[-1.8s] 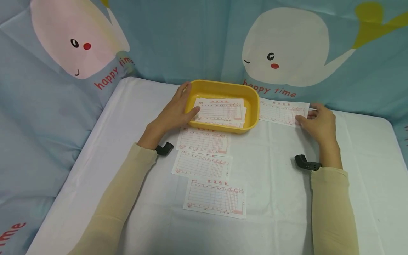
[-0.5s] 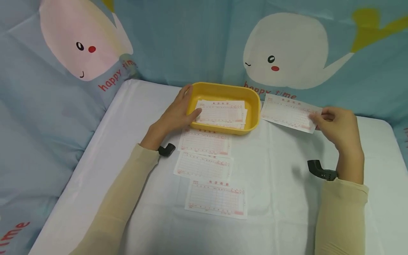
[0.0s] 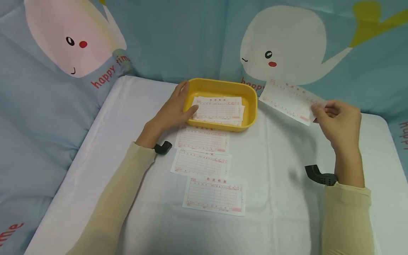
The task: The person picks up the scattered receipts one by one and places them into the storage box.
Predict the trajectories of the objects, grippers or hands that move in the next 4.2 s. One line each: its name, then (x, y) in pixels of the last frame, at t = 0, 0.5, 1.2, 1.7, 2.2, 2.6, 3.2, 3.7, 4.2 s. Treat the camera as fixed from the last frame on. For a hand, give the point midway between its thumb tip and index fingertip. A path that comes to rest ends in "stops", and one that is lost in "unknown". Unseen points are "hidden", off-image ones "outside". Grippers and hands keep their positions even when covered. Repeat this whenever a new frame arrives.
white receipt with red print: (291, 102) (272, 96) (247, 94) (232, 96) (226, 101) (223, 102) (218, 105) (218, 106) (219, 114)
right hand: (315, 108) (295, 103) (267, 97) (250, 95) (243, 98) (239, 97) (232, 97) (233, 94) (236, 90)

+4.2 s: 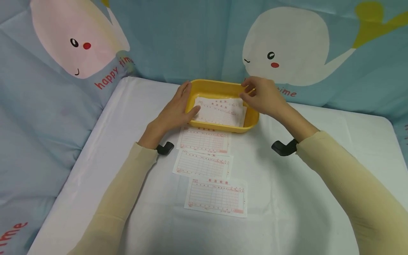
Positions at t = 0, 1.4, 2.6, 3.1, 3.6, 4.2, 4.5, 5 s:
white receipt with red print: (217, 197) (217, 197) (217, 197) (216, 197) (214, 196) (217, 197) (219, 194) (230, 181)
right hand: (238, 91) (250, 157) (241, 195) (239, 200) (238, 203) (240, 199) (241, 197) (254, 185)

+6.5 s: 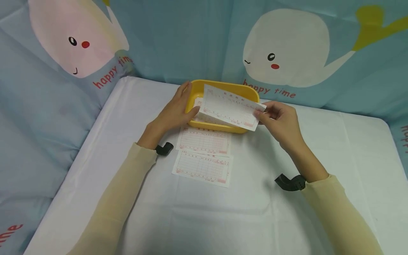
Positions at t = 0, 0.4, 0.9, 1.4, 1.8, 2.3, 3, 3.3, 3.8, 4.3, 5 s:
white receipt with red print: (230, 108) (227, 99) (221, 104) (219, 105) (220, 105) (218, 107) stops
right hand: (253, 111) (248, 100) (238, 99) (235, 99) (236, 95) (236, 90) (234, 110) (234, 120) (235, 141) (230, 159) (224, 168)

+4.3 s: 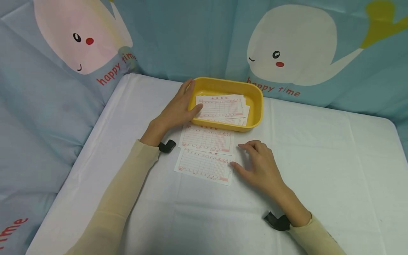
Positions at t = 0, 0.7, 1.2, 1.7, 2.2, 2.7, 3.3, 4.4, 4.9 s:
white receipt with red print: (205, 166) (205, 166) (181, 184) (181, 184) (181, 185) (187, 181) (201, 175) (214, 157) (212, 159)
right hand: (233, 157) (227, 166) (220, 168) (205, 183) (200, 188) (202, 184) (220, 176) (235, 160) (234, 160)

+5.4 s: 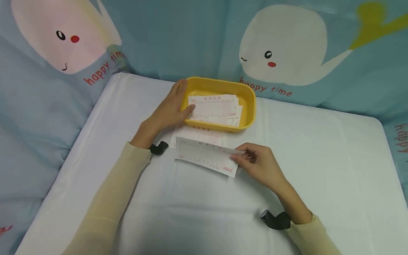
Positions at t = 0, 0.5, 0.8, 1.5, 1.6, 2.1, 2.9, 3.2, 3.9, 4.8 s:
white receipt with red print: (208, 156) (219, 130) (223, 108) (217, 93) (219, 94) (218, 98) (216, 103) (213, 109) stops
right hand: (229, 160) (241, 136) (242, 117) (236, 97) (236, 96) (235, 98) (231, 95) (231, 92) (227, 119) (219, 143)

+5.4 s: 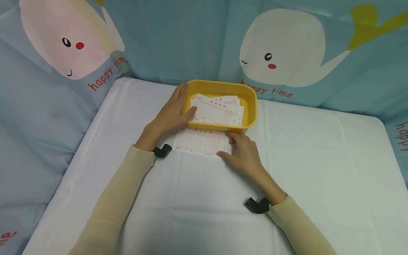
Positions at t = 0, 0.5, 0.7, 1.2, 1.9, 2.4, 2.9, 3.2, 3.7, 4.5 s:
white receipt with red print: (201, 142) (199, 143) (198, 145) (198, 145) (198, 146) (197, 150) (210, 139) (219, 112) (226, 96) (218, 101)
right hand: (218, 145) (214, 148) (218, 145) (216, 145) (216, 147) (213, 148) (230, 137) (240, 115) (245, 96) (233, 97)

